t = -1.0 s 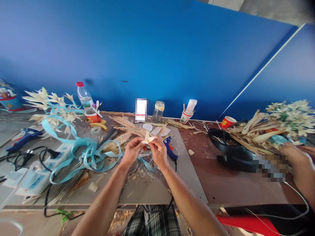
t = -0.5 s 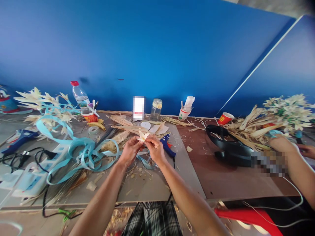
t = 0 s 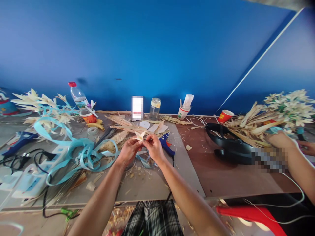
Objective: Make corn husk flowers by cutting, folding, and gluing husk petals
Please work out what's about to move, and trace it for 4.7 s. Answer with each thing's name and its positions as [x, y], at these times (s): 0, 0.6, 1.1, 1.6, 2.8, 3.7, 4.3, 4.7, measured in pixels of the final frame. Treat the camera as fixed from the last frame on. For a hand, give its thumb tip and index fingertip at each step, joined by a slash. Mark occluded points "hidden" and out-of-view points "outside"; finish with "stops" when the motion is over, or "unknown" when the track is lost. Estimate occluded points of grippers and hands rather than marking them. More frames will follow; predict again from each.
small corn husk flower: [141, 136] [141, 137] [137, 133] [130, 132] [133, 133] [138, 134] stops
blue hot glue gun: [166, 144] [166, 144] [166, 144] [166, 144] [169, 135] [154, 147] stops
left hand: [143, 142]/[143, 141] [144, 141]/[142, 143] [140, 137]/[138, 142] [135, 136]/[137, 134] [137, 137]/[140, 135] [137, 137]/[138, 139] stops
right hand: [143, 141]/[147, 141] [143, 140]/[147, 142] [154, 133]/[155, 130] [159, 131]/[159, 130] [170, 134]/[166, 135] [149, 150]/[151, 154] stops

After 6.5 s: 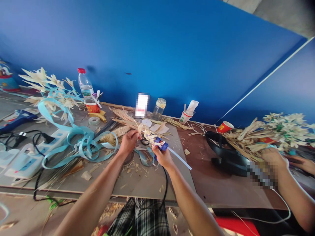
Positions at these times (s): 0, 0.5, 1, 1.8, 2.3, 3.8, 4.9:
blue hot glue gun: [160, 144] [161, 143] [162, 142] [163, 144] [158, 145] [164, 140] [169, 144]
right hand: [152, 145]/[156, 151] [153, 144]/[155, 151] [153, 144]/[157, 150] [154, 146]/[156, 152] [150, 146]/[151, 151] [157, 142]/[158, 143] [157, 138]/[154, 137]

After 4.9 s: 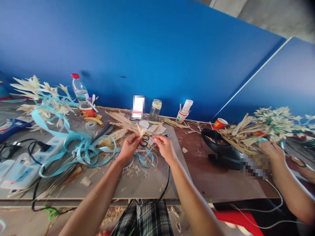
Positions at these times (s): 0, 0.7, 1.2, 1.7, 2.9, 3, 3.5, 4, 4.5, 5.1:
small corn husk flower: [142, 132] [147, 134] [147, 135] [149, 136] [147, 135] [147, 134] [148, 134] [146, 133] [146, 134] [149, 135]
left hand: [142, 138]/[142, 140] [145, 141]/[148, 142] [146, 139]/[145, 145] [147, 141]/[147, 145] [145, 141]/[144, 141] [145, 140]/[145, 140] [145, 140]/[147, 140] [144, 139]/[144, 140] [145, 139]/[142, 139] [145, 139]/[145, 139]
right hand: [155, 138]/[151, 138] [146, 140]/[146, 140] [148, 139]/[147, 140] [149, 140]/[150, 140] [148, 139]/[149, 141] [147, 139]/[148, 140] [147, 139]/[149, 141] [148, 139]/[146, 140] [152, 135]/[149, 137] [146, 141]/[149, 141]

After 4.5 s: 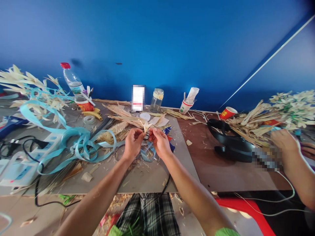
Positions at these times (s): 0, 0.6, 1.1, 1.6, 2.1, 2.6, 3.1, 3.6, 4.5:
left hand: [145, 133]/[142, 133] [145, 133]/[145, 133] [148, 136]/[147, 137] [146, 140]/[146, 139] [146, 139]/[148, 138] [145, 136]/[147, 135] [146, 137]/[150, 133] [147, 138]/[151, 134] [147, 138]/[150, 139]
right hand: [152, 129]/[149, 131] [146, 135]/[150, 135] [146, 137]/[145, 135] [145, 143]/[146, 133] [146, 143]/[146, 132] [147, 140]/[146, 128] [146, 139]/[146, 128] [147, 138]/[146, 128] [158, 128]/[155, 126]

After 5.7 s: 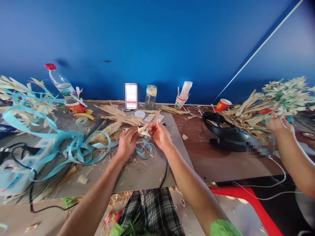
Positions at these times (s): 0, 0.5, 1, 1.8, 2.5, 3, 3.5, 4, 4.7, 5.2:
small corn husk flower: [143, 131] [126, 121] [126, 121] [129, 122] [133, 125] [132, 125] [132, 126] [134, 126] [133, 126] [138, 129]
left hand: [138, 133]/[140, 134] [129, 127]/[130, 127] [129, 127]/[129, 128] [131, 128]/[132, 128] [138, 132]/[137, 131] [139, 131]/[137, 130] [137, 130]/[136, 130] [140, 131]/[139, 132] [138, 130]/[138, 134] [143, 133]/[141, 137]
right hand: [158, 120]/[150, 126] [151, 124]/[151, 120] [147, 129]/[146, 124] [144, 129]/[143, 131] [157, 121]/[159, 119] [150, 125]/[151, 120] [144, 130]/[146, 135] [149, 124]/[146, 130] [147, 126]/[144, 129] [146, 127]/[145, 132]

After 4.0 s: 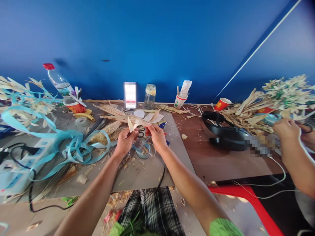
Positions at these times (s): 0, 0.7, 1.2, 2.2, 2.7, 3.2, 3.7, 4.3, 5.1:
small corn husk flower: [133, 126] [132, 126] [137, 128] [136, 129] [133, 128] [126, 126] stops
black-handled scissors: [140, 132] [140, 132] [140, 132] [140, 132] [140, 132] [140, 132] [138, 133] [152, 118] [137, 132]
left hand: [139, 131]/[138, 132] [137, 130]/[137, 134] [142, 133]/[140, 136] [144, 135]/[140, 138] [142, 133]/[139, 135] [133, 127]/[132, 129] stops
right hand: [148, 124]/[145, 130] [146, 125]/[143, 129] [144, 127]/[145, 132] [148, 126]/[151, 119] [150, 124]/[151, 118] [143, 130]/[141, 129] [142, 134]/[139, 129] [151, 123]/[149, 123] [134, 138]/[134, 132]

